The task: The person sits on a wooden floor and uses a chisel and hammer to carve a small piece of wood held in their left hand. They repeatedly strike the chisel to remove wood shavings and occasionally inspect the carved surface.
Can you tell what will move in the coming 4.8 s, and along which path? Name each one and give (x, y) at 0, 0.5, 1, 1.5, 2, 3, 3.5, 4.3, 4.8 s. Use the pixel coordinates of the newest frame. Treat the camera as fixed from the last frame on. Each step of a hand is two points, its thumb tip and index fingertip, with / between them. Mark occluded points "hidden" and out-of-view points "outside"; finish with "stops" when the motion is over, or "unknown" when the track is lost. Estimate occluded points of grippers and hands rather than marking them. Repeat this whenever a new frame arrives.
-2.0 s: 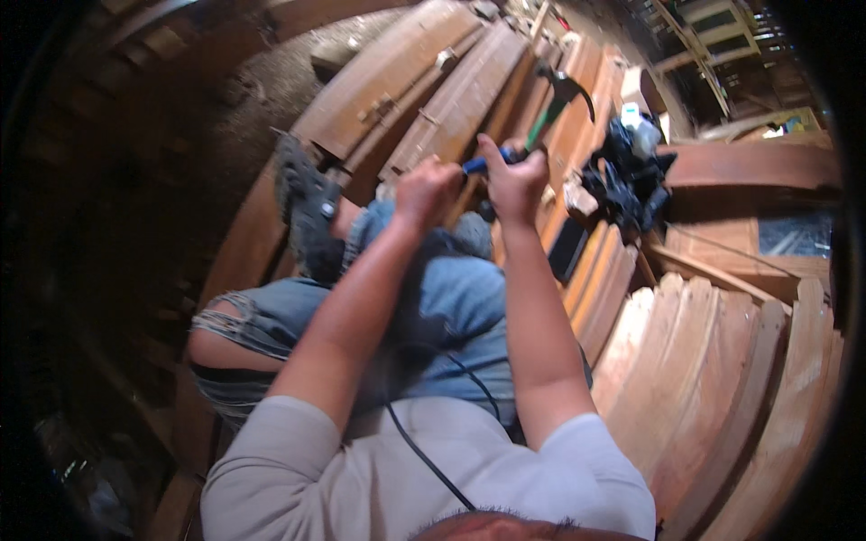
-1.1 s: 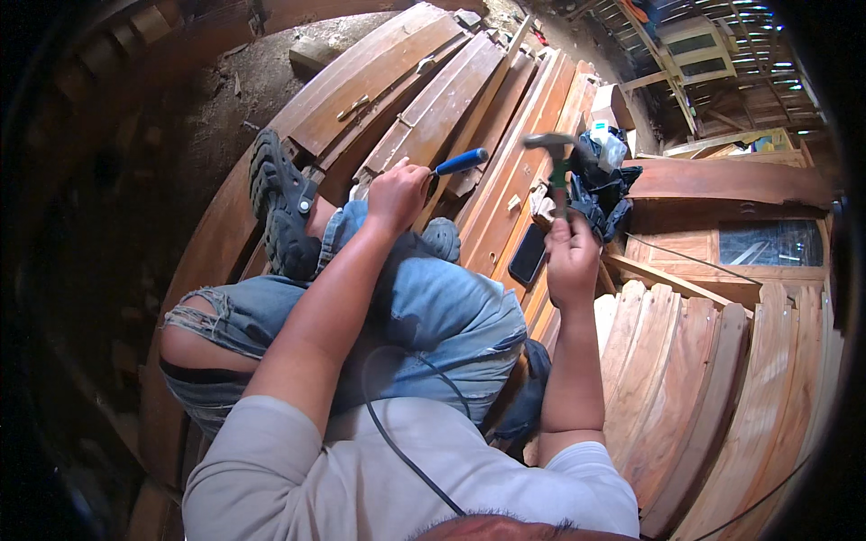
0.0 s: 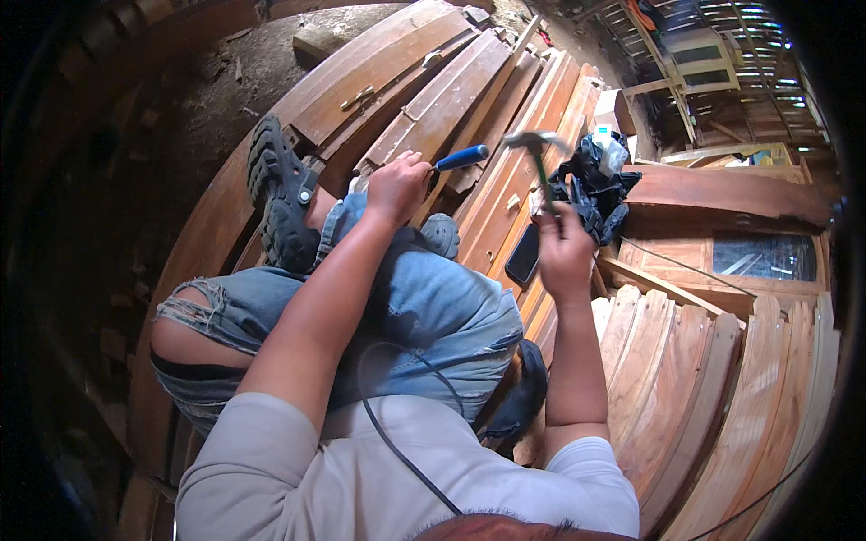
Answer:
claw hammer with green handle: (544, 180) (522, 194) (568, 176) (611, 192) (585, 158) (530, 172) (523, 184) (529, 173) (521, 172)
right hand: (549, 217)/(550, 210) (536, 218)/(535, 218) (558, 213)/(551, 217) (555, 208)/(548, 213) (554, 200)/(551, 208) (541, 201)/(539, 217) (528, 203)/(535, 218) (534, 201)/(538, 218) (527, 194)/(528, 205)

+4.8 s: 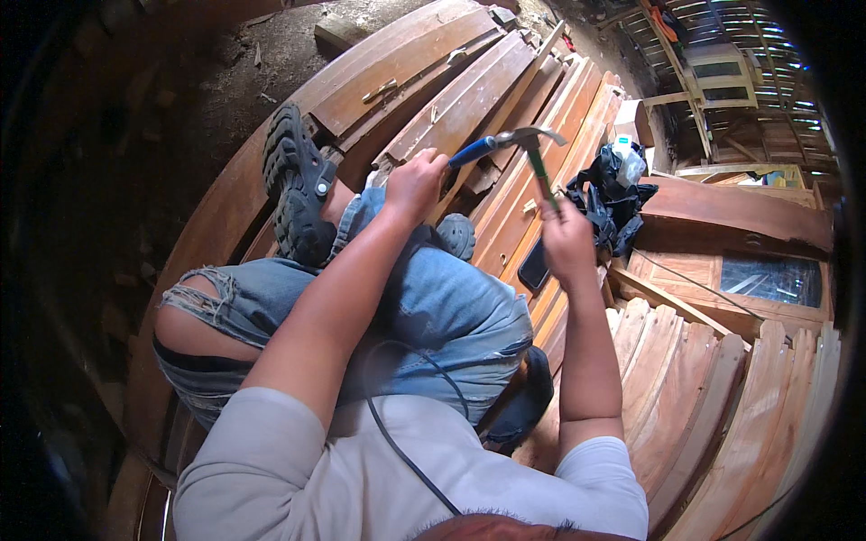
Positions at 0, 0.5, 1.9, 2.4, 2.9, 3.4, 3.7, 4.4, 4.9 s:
claw hammer with green handle: (543, 176) (543, 179) (497, 131) (488, 132) (470, 148) (517, 151) (471, 134) (484, 126) (486, 128)
chisel with blue handle: (455, 161) (455, 162) (469, 166) (471, 160) (467, 183) (477, 171) (456, 166) (466, 168) (468, 165)
small pale piece of wood: hidden hidden (425, 177) (425, 177) (379, 143) (401, 137) (412, 141) (372, 115) (386, 125)
left hand: (445, 167)/(444, 163) (445, 170)/(444, 165) (435, 179)/(439, 167) (431, 168)/(436, 157) (376, 118)/(379, 110) (385, 112)/(387, 104) (385, 115)/(388, 106) (352, 107)/(365, 102) (365, 109)/(380, 103)
right hand: (547, 199)/(547, 209) (547, 202)/(550, 217) (465, 152)/(469, 160) (468, 149)/(469, 152) (463, 176)/(467, 178) (492, 155)/(485, 163) (438, 159)/(454, 170) (456, 167)/(466, 165) (457, 157)/(461, 161)

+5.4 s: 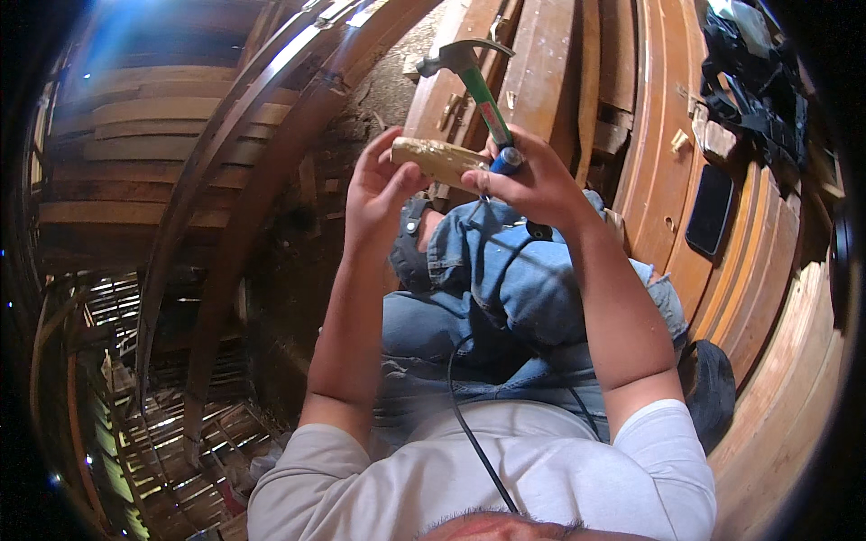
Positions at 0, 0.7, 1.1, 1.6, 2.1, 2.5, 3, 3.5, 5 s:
claw hammer with green handle: (487, 105) (482, 120) (501, 110) (500, 114) (504, 114) (535, 92) (540, 96) (532, 116) (499, 199)
chisel with blue handle: (498, 169) (497, 193) (492, 195) (496, 191) (496, 193) (505, 175) (496, 149) (498, 152) (521, 177)
small pale piece of wood: (440, 161) (441, 203) (443, 201) (444, 195) (439, 193) (434, 184) (427, 208) (422, 216) (391, 211)
left hand: (408, 161)/(398, 130) (413, 212)/(409, 190) (407, 210)/(420, 195) (413, 209)/(413, 191) (415, 211)/(403, 193) (414, 213)/(408, 198) (417, 243)/(442, 197) (407, 232)/(445, 206) (373, 217)/(405, 209)
right hand: (468, 180)/(498, 164) (477, 189)/(498, 176) (491, 174)/(511, 166) (488, 176)/(505, 168) (497, 171)/(511, 161) (514, 149)/(528, 143) (511, 138)/(529, 134) (498, 153)/(516, 142) (512, 217)/(521, 206)

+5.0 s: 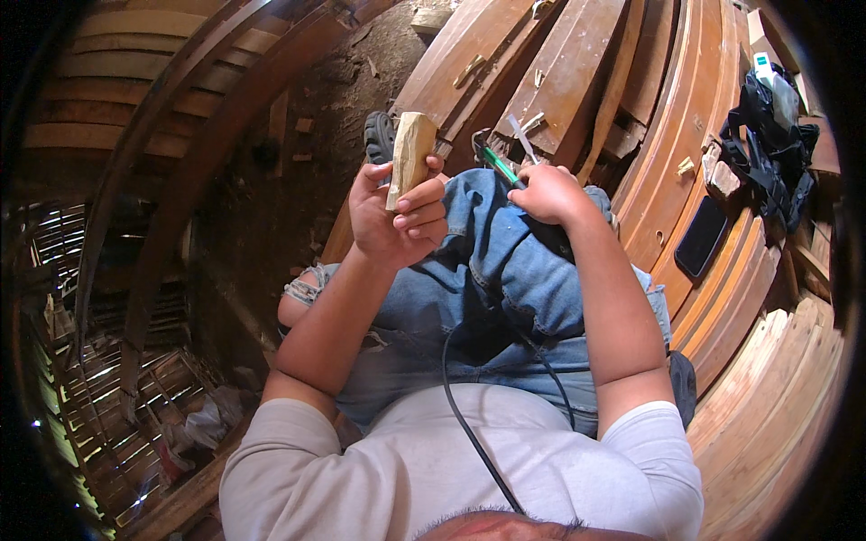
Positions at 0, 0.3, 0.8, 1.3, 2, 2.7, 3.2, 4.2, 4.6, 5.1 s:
claw hammer with green handle: (506, 173) (507, 164) (501, 162) (502, 164) (502, 164) (505, 156) (540, 120) (536, 109) (543, 118) (543, 118)
chisel with blue handle: (533, 157) (546, 137) (541, 136) (528, 110) (504, 139) (531, 159) (569, 131) (561, 126) (568, 204) (570, 205)
small pale piece of wood: (410, 160) (416, 163) (425, 169) (433, 171) (420, 152) (425, 156) (434, 158) (511, 146) (531, 160) (534, 162)
left hand: (385, 162)/(429, 161) (396, 165)/(441, 160) (407, 172)/(446, 169) (420, 173)/(443, 168) (427, 161)/(427, 149) (427, 156)/(432, 161) (434, 165)/(446, 158) (523, 163)/(510, 144) (544, 177)/(528, 151) (543, 193)/(538, 189)
right hand: (516, 195)/(525, 186) (513, 181)/(522, 173) (516, 172)/(522, 166) (537, 122)/(539, 97) (508, 151)/(502, 147) (529, 186)/(539, 167) (550, 148)/(564, 142) (556, 134)/(562, 125) (571, 211)/(573, 193) (570, 215)/(569, 198)

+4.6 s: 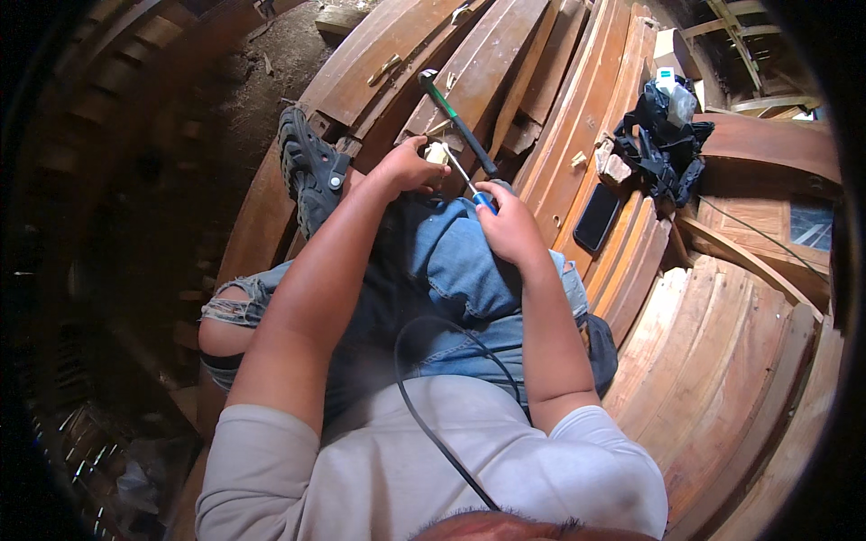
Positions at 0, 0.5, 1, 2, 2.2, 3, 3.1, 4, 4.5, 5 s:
chisel with blue handle: (478, 196) (478, 197) (477, 198) (471, 184) (467, 181) (482, 197) (480, 195) (484, 192) (475, 191) (469, 182)
left hand: (450, 173)/(430, 149) (449, 188)/(442, 185) (448, 193)/(431, 173) (452, 185)/(433, 172) (452, 186)/(434, 170) (455, 185)/(439, 159) (453, 185)/(437, 164) stops
right hand: (483, 203)/(480, 186) (481, 206)/(476, 191) (482, 203)/(478, 187) (478, 198)/(474, 181) (471, 188)/(469, 173) (484, 200)/(479, 186) (483, 199)/(477, 184) (483, 196)/(478, 177) (482, 207)/(476, 186) (475, 196)/(471, 176)

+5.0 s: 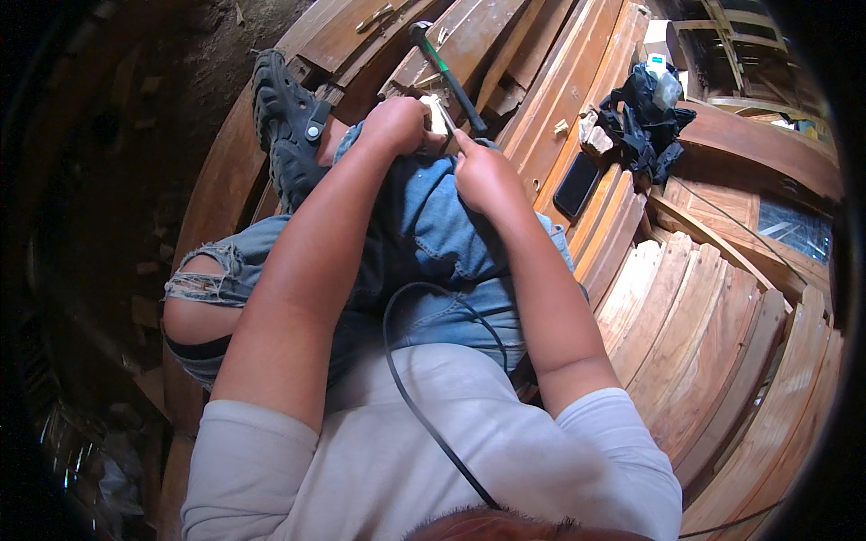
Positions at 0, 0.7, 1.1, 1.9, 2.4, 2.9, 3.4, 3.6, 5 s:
chisel with blue handle: (457, 139) (467, 154) (464, 152) (469, 145) (464, 149) (475, 144) (468, 154) stops

